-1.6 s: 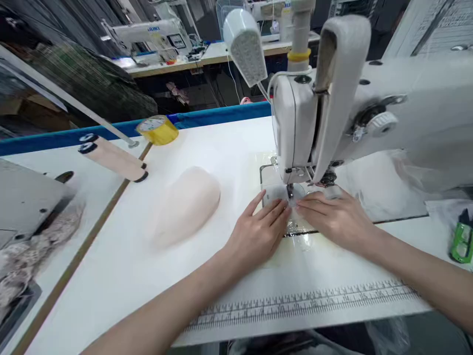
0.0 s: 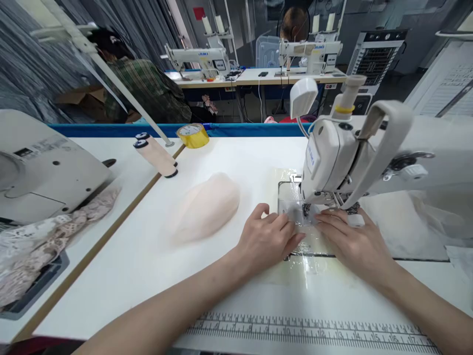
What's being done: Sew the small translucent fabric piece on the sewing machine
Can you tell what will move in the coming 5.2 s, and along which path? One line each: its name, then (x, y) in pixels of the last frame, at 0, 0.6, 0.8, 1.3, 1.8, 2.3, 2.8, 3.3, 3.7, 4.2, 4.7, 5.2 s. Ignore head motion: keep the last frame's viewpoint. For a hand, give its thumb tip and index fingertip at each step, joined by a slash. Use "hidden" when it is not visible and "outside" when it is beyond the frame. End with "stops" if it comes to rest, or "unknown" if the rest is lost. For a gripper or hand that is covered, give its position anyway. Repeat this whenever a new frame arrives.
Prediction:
left hand: (302, 234)/(293, 226) (293, 229)/(309, 222) (300, 234)/(309, 226) (303, 238)/(311, 223) (302, 237)/(311, 224) (313, 268)/(314, 242) (308, 247)/(311, 237) (301, 245)/(309, 231) (302, 242)/(310, 229) (300, 244)/(312, 234) (303, 247)/(311, 234) (305, 240)/(309, 223)
right hand: (336, 227)/(317, 225) (334, 239)/(310, 237) (333, 234)/(313, 229) (331, 227)/(314, 212) (331, 228)/(314, 211) (334, 234)/(317, 231) (324, 242)/(316, 244) (324, 244)/(315, 249) (325, 244)/(315, 247) (324, 239)/(312, 240) (326, 239)/(312, 237) (327, 231)/(312, 227)

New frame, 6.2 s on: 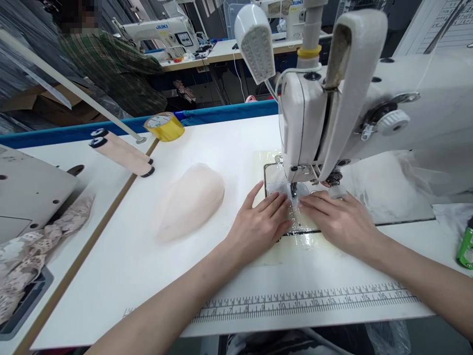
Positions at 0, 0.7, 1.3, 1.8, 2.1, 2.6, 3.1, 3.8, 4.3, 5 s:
small translucent fabric piece: (293, 197) (289, 188) (295, 229) (282, 250) (285, 250) (283, 253) (283, 254) (286, 253) (291, 249) (292, 249)
left hand: (291, 219)/(294, 203) (288, 207)/(288, 188) (288, 236)/(298, 234) (286, 216)/(295, 218) (298, 234)/(295, 240) (296, 233)/(300, 240) (297, 232)/(299, 238) (295, 230)/(292, 237) (294, 226)/(292, 234) (294, 226)/(290, 235)
right hand: (319, 207)/(301, 206) (319, 203)/(302, 198) (308, 223)/(293, 213) (302, 231)/(306, 234) (303, 225)/(304, 229) (305, 231)/(299, 228) (306, 232)/(296, 227) (290, 245)/(301, 233) (301, 230)/(305, 229) (306, 225)/(301, 226)

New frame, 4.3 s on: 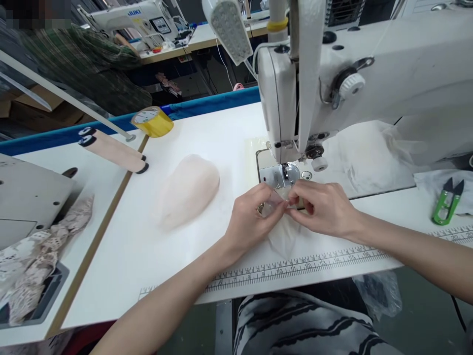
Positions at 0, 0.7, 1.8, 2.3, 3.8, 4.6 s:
small translucent fabric piece: (282, 223) (284, 223) (275, 214) (277, 229) (280, 224) (279, 225)
left hand: (284, 202)/(283, 209) (284, 203)/(281, 211) (270, 191)/(278, 202) (280, 205)/(291, 217) (291, 203)/(291, 206) (292, 205)/(291, 212)
right hand: (291, 206)/(295, 205) (295, 200)/(290, 202) (298, 212)/(289, 215) (294, 214)/(285, 199) (309, 193)/(296, 196) (304, 197)/(300, 198)

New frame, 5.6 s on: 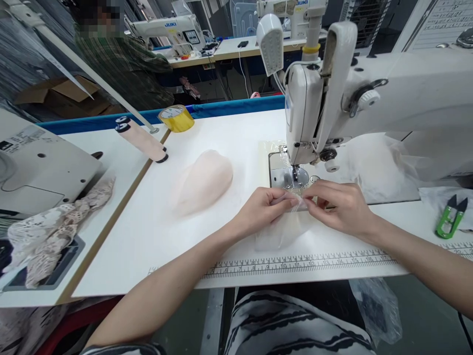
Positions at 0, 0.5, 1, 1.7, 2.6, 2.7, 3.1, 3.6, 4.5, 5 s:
small translucent fabric piece: (285, 220) (286, 220) (285, 222) (282, 223) (283, 224) (282, 223) (279, 226) (276, 224) (261, 219) (259, 217)
green thread snips: (451, 218) (451, 218) (451, 218) (451, 218) (451, 218) (451, 218) (451, 218) (451, 218) (359, 216) (298, 215)
left hand: (301, 200)/(302, 209) (306, 206)/(304, 211) (303, 206)/(302, 213) (302, 206)/(302, 211) (303, 211)/(299, 219) (302, 210)/(298, 218) (302, 212)/(299, 218) (297, 205)/(302, 206) (288, 195)/(290, 205) (283, 194)/(290, 199)
right hand: (310, 201)/(303, 199) (310, 199)/(304, 200) (311, 199)/(307, 201) (309, 187)/(307, 190) (303, 202)/(305, 211) (304, 198)/(307, 211) (301, 197)/(305, 202) (352, 185)/(353, 188) unknown

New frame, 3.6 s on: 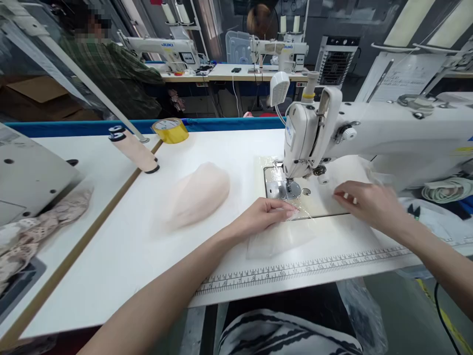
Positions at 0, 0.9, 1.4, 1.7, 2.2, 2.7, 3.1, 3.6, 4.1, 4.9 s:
small translucent fabric piece: (276, 232) (262, 228) (260, 226) (259, 226) (257, 227) (259, 225) (260, 228) (262, 227) stops
green thread snips: (414, 211) (346, 217) (297, 221) (288, 212) (285, 211) (286, 208) (293, 213) (293, 214) (293, 210) (320, 207)
left hand: (295, 213)/(298, 215) (287, 204)/(289, 214) (284, 203)/(288, 208) (283, 203)/(285, 211) (284, 203)/(276, 217) (282, 203)/(282, 213) (285, 206)/(290, 208) (286, 207)/(291, 209) (286, 207)/(291, 210) (287, 211)/(293, 217)

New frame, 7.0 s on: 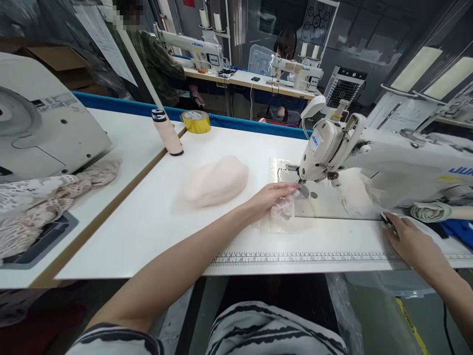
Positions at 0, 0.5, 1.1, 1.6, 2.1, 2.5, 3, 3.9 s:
small translucent fabric piece: (282, 206) (305, 199) (309, 231) (308, 205) (299, 201) stops
left hand: (294, 189)/(301, 186) (299, 199)/(315, 188) (296, 209)/(294, 214) (313, 195)/(303, 209) (308, 192)/(301, 195) (305, 195)/(297, 194) (299, 199)/(296, 199) (295, 201)/(302, 200)
right hand: (387, 225)/(382, 214) (325, 214)/(316, 197) (314, 217)/(309, 221) (308, 213)/(305, 200) (305, 202)/(302, 196) (305, 204)/(302, 197) (306, 197)/(304, 200) (309, 199)/(306, 199)

